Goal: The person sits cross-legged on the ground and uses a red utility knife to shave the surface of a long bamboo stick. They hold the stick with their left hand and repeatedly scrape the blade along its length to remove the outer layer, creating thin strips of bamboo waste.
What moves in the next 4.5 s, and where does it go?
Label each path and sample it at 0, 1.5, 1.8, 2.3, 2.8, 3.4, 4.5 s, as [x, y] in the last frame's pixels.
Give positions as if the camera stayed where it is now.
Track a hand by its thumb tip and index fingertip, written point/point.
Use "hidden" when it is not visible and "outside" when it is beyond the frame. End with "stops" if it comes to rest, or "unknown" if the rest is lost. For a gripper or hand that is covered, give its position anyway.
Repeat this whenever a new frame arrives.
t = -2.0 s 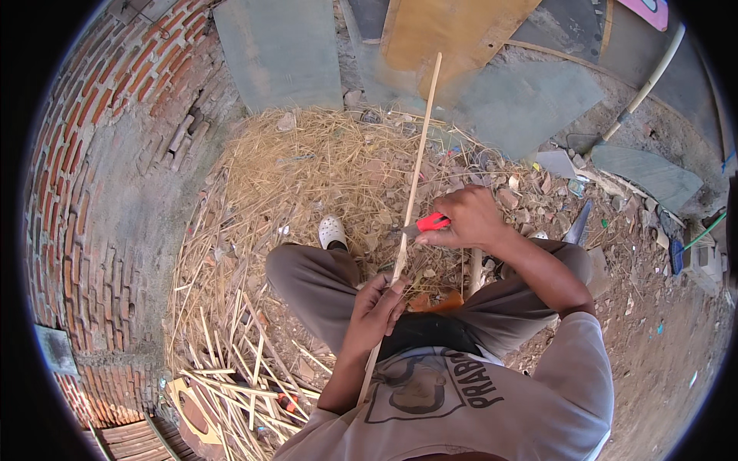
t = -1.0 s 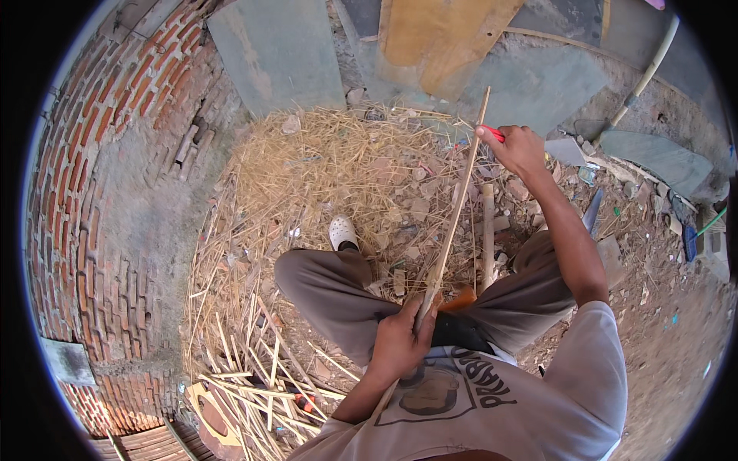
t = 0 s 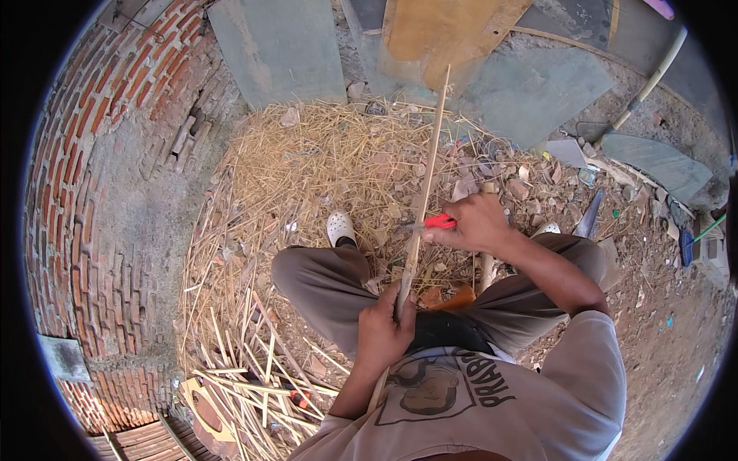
long bamboo stick: [416, 237] [420, 234] [432, 246] [455, 283] [415, 232] [422, 237] [413, 234]
red utility knife: [437, 222] [454, 175] [479, 139] [461, 181] [437, 232] [447, 202] [436, 239]
left hand: [413, 299]/[407, 283] [412, 294]/[409, 274] [418, 308]/[416, 286] [420, 353]/[422, 337] [407, 296]/[418, 285] [416, 301]/[421, 291] [408, 305]/[413, 294]
right hand: [425, 241]/[456, 222] [437, 195]/[470, 179] [458, 154]/[487, 155] [528, 95]/[539, 123] [426, 249]/[458, 224] [434, 217]/[468, 194] [424, 260]/[456, 232]

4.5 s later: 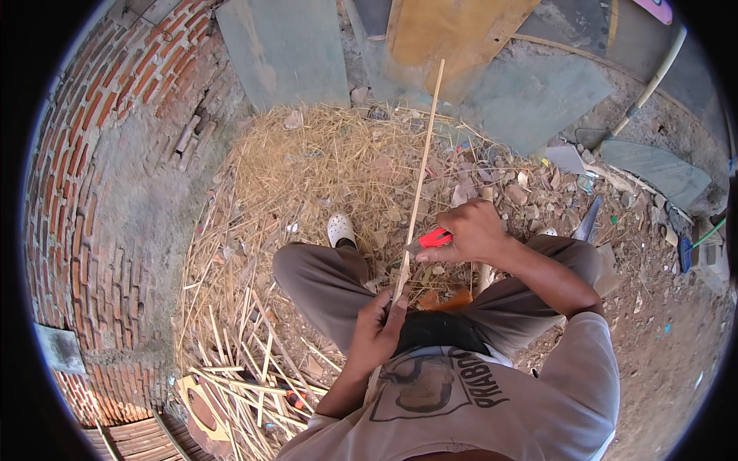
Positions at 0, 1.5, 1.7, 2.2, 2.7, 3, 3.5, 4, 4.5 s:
long bamboo stick: [411, 233] [445, 271] [413, 246] [418, 236] [433, 251] [444, 263] [413, 240] [416, 236] [428, 245]
red utility knife: [434, 239] [530, 109] [472, 172] [435, 234] [467, 166] [497, 128] [442, 217] [441, 215] [460, 180]
left hand: [405, 302]/[410, 291] [413, 346]/[423, 339] [398, 315]/[414, 307] [407, 290]/[424, 285] [415, 303]/[432, 300] [418, 328]/[435, 326] [397, 304]/[415, 299] [407, 302]/[410, 286] [414, 312]/[417, 304]
right hand: [421, 258]/[453, 232] [519, 101]/[531, 128] [456, 181]/[482, 181] [422, 246]/[457, 228] [453, 172]/[483, 173] [487, 125]/[509, 140] [430, 232]/[461, 215] [425, 236]/[459, 219] [442, 195]/[474, 183]

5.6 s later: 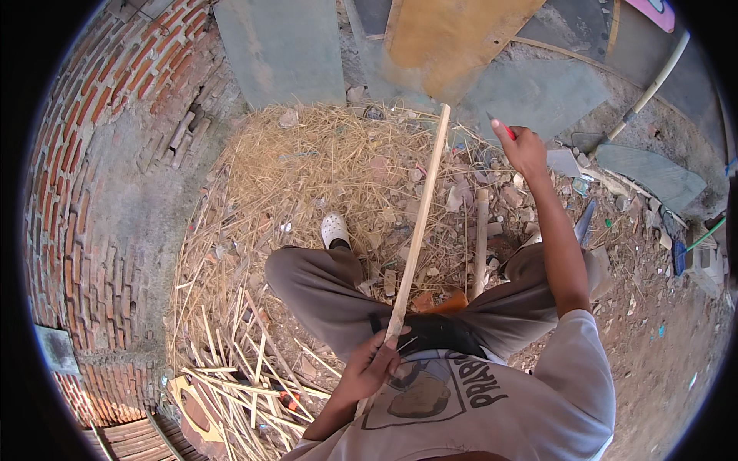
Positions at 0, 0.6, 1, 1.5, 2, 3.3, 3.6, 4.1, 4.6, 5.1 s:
long bamboo stick: [412, 262] [417, 247] [422, 257] [407, 245] [418, 255] [420, 230] [421, 238] [446, 263] [412, 257] [420, 238]
red utility knife: [507, 131] [444, 213] [463, 179] [429, 233] [458, 176] [452, 192] [450, 196] [512, 120] [520, 115] [454, 186]
left hand: [393, 343]/[406, 331] [393, 292]/[412, 298] [397, 296]/[417, 300] [386, 285]/[404, 290] [393, 299]/[415, 307] [400, 284]/[412, 298] [404, 288]/[414, 300] [413, 327]/[420, 340] [394, 320]/[401, 333] [402, 288]/[417, 291]
right hand: [491, 127]/[508, 145] [425, 237]/[458, 221] [438, 199]/[468, 196] [414, 257]/[445, 234] [442, 185]/[472, 180] [432, 219]/[465, 201] [434, 211]/[467, 197] [497, 118]/[516, 131] [510, 112]/[519, 139] [434, 207]/[466, 198]

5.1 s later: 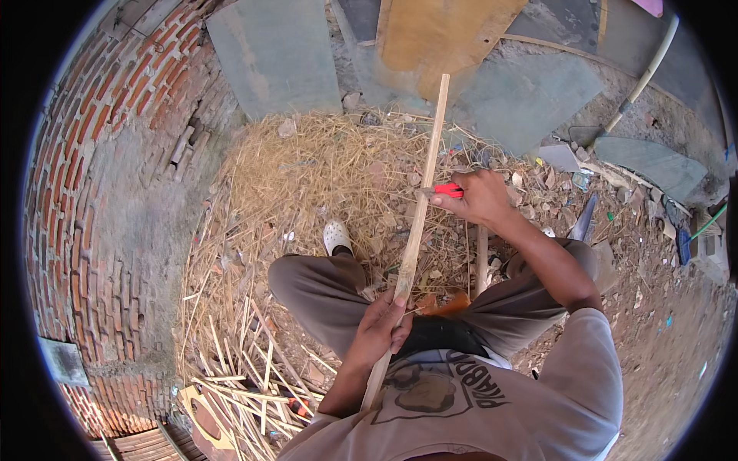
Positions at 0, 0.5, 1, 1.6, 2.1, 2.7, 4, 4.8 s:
long bamboo stick: [414, 243] [418, 247] [436, 270] [404, 241] [413, 232] [435, 246] [409, 245] [433, 272]
red utility knife: [446, 190] [453, 180] [503, 111] [438, 217] [436, 220] [479, 142] [430, 224] [482, 135]
left hand: [397, 293]/[413, 295] [404, 300]/[415, 311] [415, 332]/[424, 338] [401, 298]/[409, 298] [420, 295]/[416, 292] [435, 326]/[426, 320] [406, 305]/[405, 282] [417, 341]/[416, 320]
right hand: [427, 212]/[460, 201] [439, 192]/[468, 183] [488, 109]/[510, 123] [424, 234]/[456, 215] [424, 243]/[457, 214] [463, 146]/[491, 148] [417, 244]/[450, 224] [469, 134]/[495, 144]

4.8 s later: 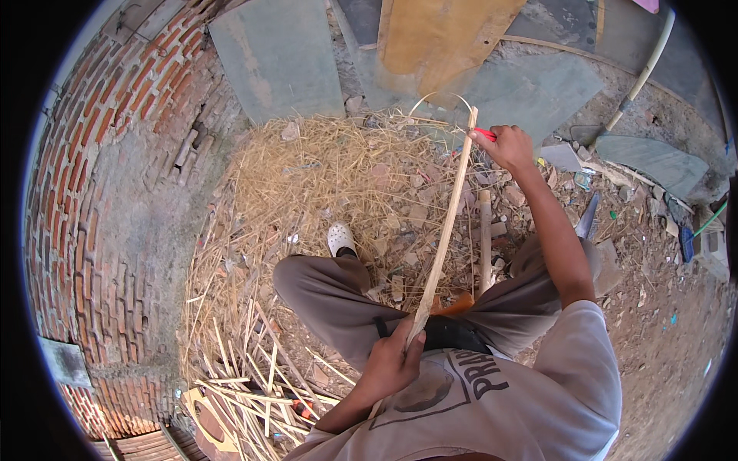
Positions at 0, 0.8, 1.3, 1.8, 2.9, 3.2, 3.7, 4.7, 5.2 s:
long bamboo stick: [437, 270] [413, 246] [446, 261] [404, 238] [415, 237] [407, 240] [434, 263] [418, 240] [444, 263]
red utility knife: [484, 135] [430, 235] [489, 140] [448, 190] [432, 230] [431, 209] [478, 148] [435, 235] [490, 138]
left hand: [422, 339]/[421, 319] [407, 312]/[406, 288] [426, 332]/[423, 302] [394, 310]/[395, 287] [406, 305]/[400, 278] [403, 305]/[394, 277] [417, 338]/[414, 310] [412, 309]/[406, 288] [422, 338]/[422, 307]
right hand: [472, 134]/[497, 144] [419, 262]/[453, 234] [472, 139]/[495, 153] [431, 206]/[463, 197] [420, 251]/[455, 227] [418, 234]/[453, 210] [468, 150]/[496, 156] [422, 250]/[456, 229] [464, 151]/[492, 161]

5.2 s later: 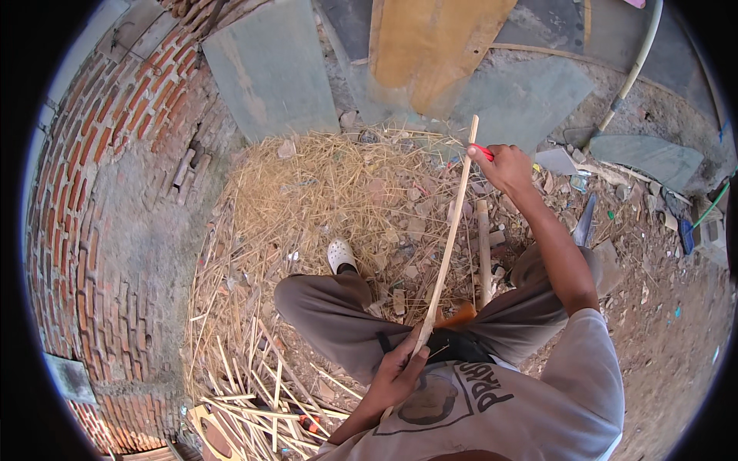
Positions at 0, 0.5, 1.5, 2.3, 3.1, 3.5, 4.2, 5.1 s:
long bamboo stick: [442, 278] [416, 265] [419, 258] [424, 260] [438, 270] [444, 286] [413, 251] [414, 257]
red utility knife: [482, 151] [437, 219] [480, 190] [447, 212] [478, 146] [515, 111] [433, 233] [428, 260]
left hand: [423, 351]/[422, 322] [413, 333]/[409, 305] [411, 327]/[418, 306] [415, 326]/[418, 302] [419, 352]/[423, 326] [418, 372]/[426, 347] [409, 323]/[413, 301] [410, 329]/[407, 303]
right hand: [457, 166]/[485, 173] [427, 223]/[457, 211] [466, 199]/[491, 196] [433, 223]/[463, 212] [461, 154]/[488, 155] [499, 106]/[516, 135] [422, 247]/[455, 227] [417, 282]/[450, 257]

